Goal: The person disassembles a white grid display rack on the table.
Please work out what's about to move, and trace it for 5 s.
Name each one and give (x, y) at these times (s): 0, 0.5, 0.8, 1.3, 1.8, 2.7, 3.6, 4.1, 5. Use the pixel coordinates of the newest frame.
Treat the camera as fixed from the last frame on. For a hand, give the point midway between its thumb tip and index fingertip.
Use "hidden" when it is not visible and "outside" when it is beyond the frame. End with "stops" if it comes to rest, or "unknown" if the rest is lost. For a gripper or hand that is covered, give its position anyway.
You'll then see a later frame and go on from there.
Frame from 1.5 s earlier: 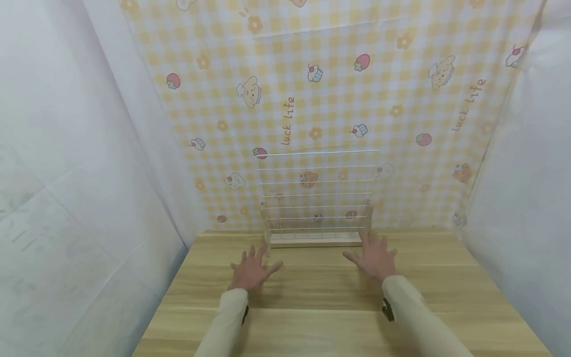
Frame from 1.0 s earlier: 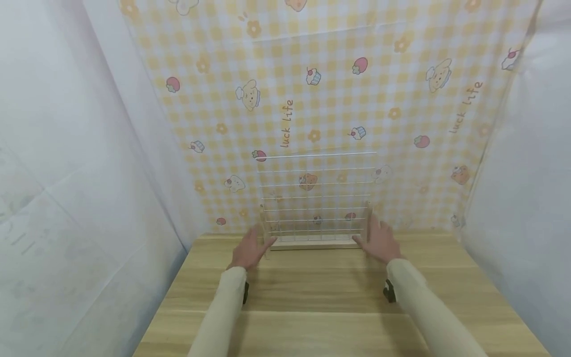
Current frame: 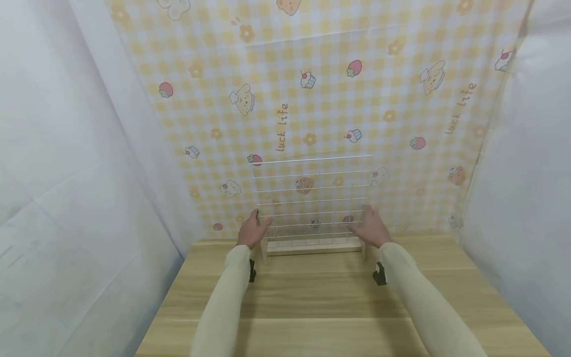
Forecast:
white wire grid panel: (312, 202) (311, 215) (304, 221) (301, 226) (300, 228) (301, 229) (301, 217) (297, 195) (321, 179)
wooden rack stand: (313, 246) (313, 257) (308, 264) (307, 270) stops
left hand: (260, 214) (255, 234) (250, 250) (253, 259) stops
right hand: (355, 216) (354, 216) (348, 217) (340, 211) (314, 210) (307, 212) (308, 204) (310, 179) (334, 160)

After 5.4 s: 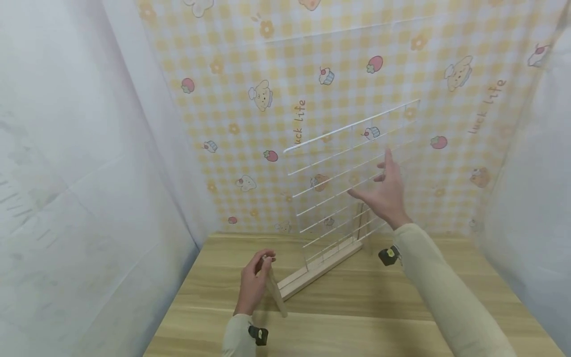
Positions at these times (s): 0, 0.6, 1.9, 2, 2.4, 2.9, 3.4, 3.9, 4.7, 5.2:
white wire grid panel: (351, 189) (360, 228) (383, 279) (384, 282) (388, 287) (389, 291) (392, 292) (394, 293) (390, 291) (390, 290)
wooden rack stand: (321, 269) (320, 270) (309, 275) (308, 275) (308, 277) (310, 278) (312, 277) (311, 276) (309, 272) (310, 271)
left hand: (269, 257) (269, 265) (271, 289) (272, 291) (276, 297) (287, 305) (298, 310) (300, 309) (303, 303) (304, 301)
right hand: (366, 168) (375, 204) (372, 254) (374, 258) (375, 268) (376, 275) stops

